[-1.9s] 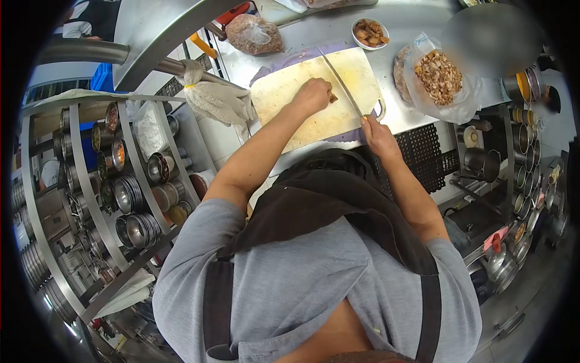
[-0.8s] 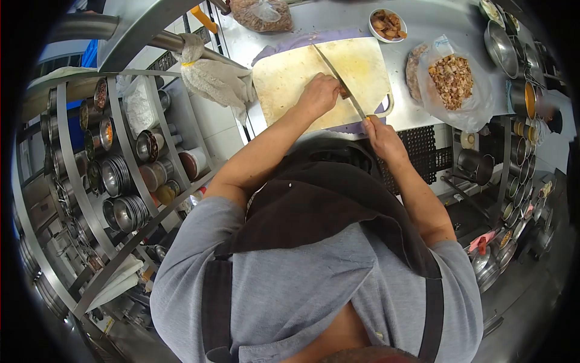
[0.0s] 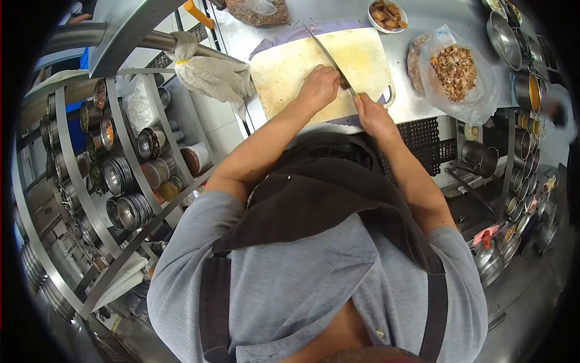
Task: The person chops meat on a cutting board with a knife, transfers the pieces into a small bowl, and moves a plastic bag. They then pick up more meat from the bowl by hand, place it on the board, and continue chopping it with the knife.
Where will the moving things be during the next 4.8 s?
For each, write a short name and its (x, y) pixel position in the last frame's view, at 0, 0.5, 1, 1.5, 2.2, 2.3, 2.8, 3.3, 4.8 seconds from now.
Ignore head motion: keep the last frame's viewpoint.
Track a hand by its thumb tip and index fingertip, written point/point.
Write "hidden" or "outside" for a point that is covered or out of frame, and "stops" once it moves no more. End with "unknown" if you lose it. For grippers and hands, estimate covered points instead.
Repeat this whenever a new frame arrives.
long knife with yellow handle: (335, 66) (343, 75) (333, 60) (342, 67) (338, 64) (348, 59) (345, 88) (351, 80) (341, 80)
brown cooked meat piece: (344, 83) (345, 81) (344, 83) (345, 83) (348, 77) (347, 77) (352, 74) stops
bunch of brown cooked meat pieces: hidden hidden hidden hidden hidden hidden hidden (379, 11) (321, 81)
left hand: (338, 78)/(338, 78) (337, 78)/(337, 78) (333, 81)/(336, 79) (339, 86)/(341, 83) (339, 86)/(341, 82) (342, 83)/(344, 77) (366, 22)/(367, 16) (378, 9)/(376, 3) (317, 86)/(317, 83)
right hand: (355, 96)/(358, 96) (362, 103)/(364, 111) (351, 88)/(353, 88) (361, 99)/(362, 103) (356, 95)/(360, 96) (365, 93)/(364, 96) (362, 111)/(361, 112) (368, 108)/(367, 111) (360, 112)/(362, 115)

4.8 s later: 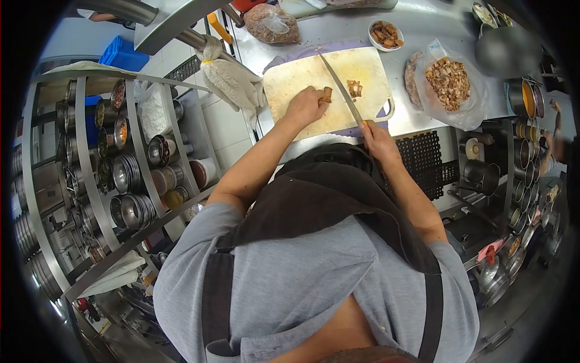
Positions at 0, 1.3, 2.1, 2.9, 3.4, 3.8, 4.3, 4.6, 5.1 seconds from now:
long knife with yellow handle: (344, 93) (339, 92) (327, 79) (335, 73) (333, 78) (341, 78) stops
bunch of brown cooked meat pieces: (326, 94) (335, 97) (337, 96) (335, 94) (335, 96) (344, 93) stops
left hand: (323, 99)/(323, 97) (333, 97)/(332, 94) (332, 96)/(331, 93) (328, 96)/(328, 94) (326, 96)/(326, 92) (336, 90)/(338, 87) stops
right hand: (362, 122)/(363, 126) (354, 113)/(357, 116) (344, 102)/(348, 106) (351, 98)/(355, 98) (351, 104)/(355, 106) (356, 103)/(359, 108) stops

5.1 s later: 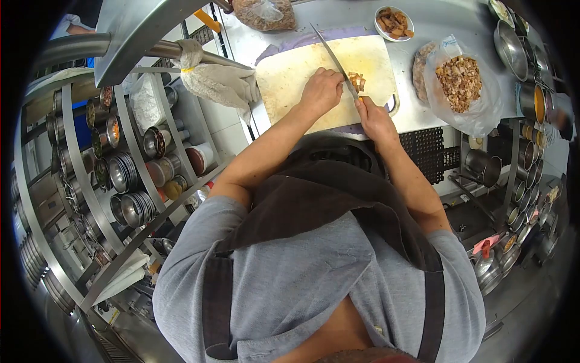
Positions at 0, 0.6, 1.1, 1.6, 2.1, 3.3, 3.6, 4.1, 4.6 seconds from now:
long knife with yellow handle: (340, 68) (336, 65) (329, 70) (332, 76) (332, 79) (334, 78) (332, 87) (328, 92) (314, 78)
bunch of brown cooked meat pieces: (345, 83) (341, 87) (328, 93) (337, 88) (337, 89) (331, 94) stops
left hand: (340, 82)/(341, 78) (332, 84)/(333, 78) (319, 84)/(318, 77) (331, 89)/(330, 86) (330, 86)/(332, 87) (324, 92)/(322, 85) (327, 92)/(323, 91) (323, 93)/(323, 93) (321, 90)/(321, 91)
right hand: (358, 99)/(362, 101) (353, 95)/(357, 96) (349, 98)/(353, 98) (353, 106)/(356, 107) (356, 109)/(360, 110) (356, 111)/(359, 111) (354, 116)/(358, 117) (356, 121)/(361, 123) (339, 102)/(344, 104)

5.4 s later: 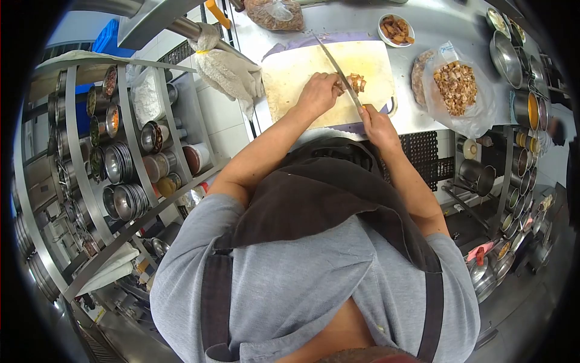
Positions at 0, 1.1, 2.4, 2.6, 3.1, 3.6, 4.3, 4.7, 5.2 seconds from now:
long knife with yellow handle: (342, 76) (328, 69) (324, 72) (329, 70) (336, 85) (325, 77) (335, 77) (375, 80) (362, 85)
left hand: (337, 85)/(336, 82) (329, 85)/(332, 83) (330, 87)/(328, 88) (320, 85)/(321, 83) (331, 97)/(330, 89) (328, 92)/(329, 90) (330, 87)/(329, 86) (335, 83)/(348, 72) (335, 92)/(348, 76)
right hand: (361, 106)/(364, 109) (349, 94)/(353, 98) (343, 93)/(347, 96) (350, 95)/(352, 99) (356, 110)/(358, 112) (344, 101)/(349, 104) (354, 106)/(356, 107) (381, 115)/(386, 115) (373, 118)/(376, 114)

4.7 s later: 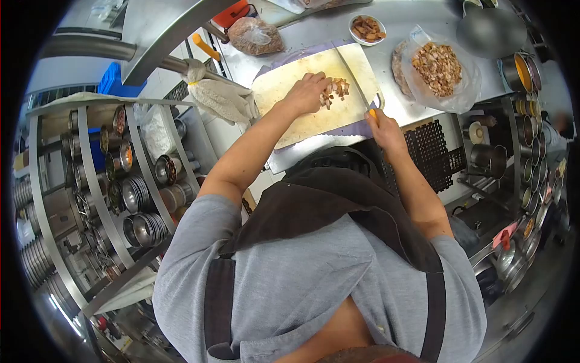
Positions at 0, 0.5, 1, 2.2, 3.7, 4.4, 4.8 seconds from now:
long knife with yellow handle: (355, 81) (344, 88) (364, 89) (333, 64) (344, 76) (334, 69) (343, 88)
bunch of brown cooked meat pieces: (327, 96) (331, 97) (336, 95) (337, 87) stops
left hand: (319, 92)/(329, 79) (321, 100)/(330, 82) (335, 103)/(338, 93) (338, 90)/(333, 79) (337, 90)/(334, 84) stops
right hand: (368, 112)/(374, 112) (360, 117)/(364, 113) (374, 122)/(380, 121) (353, 89)/(355, 90) (364, 101)/(366, 105) (352, 90)/(355, 93) (364, 112)/(367, 116)

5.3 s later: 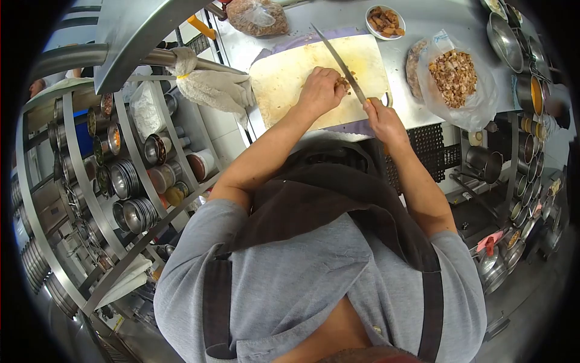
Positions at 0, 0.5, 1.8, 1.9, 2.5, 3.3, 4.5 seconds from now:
long knife with yellow handle: (345, 70) (338, 64) (329, 65) (336, 67) (333, 80) (326, 74) (332, 87)
left hand: (342, 84)/(338, 78) (339, 85)/(338, 79) (335, 85)/(333, 79) (332, 86)/(329, 77) (331, 87)/(331, 83) (332, 88)/(330, 83) (323, 92)/(320, 86)
right hand: (367, 100)/(369, 103) (357, 91)/(360, 94) (350, 90)/(353, 92) (355, 94)/(358, 96) (353, 102)/(358, 103) (347, 96)/(353, 99) (357, 109)/(361, 110)

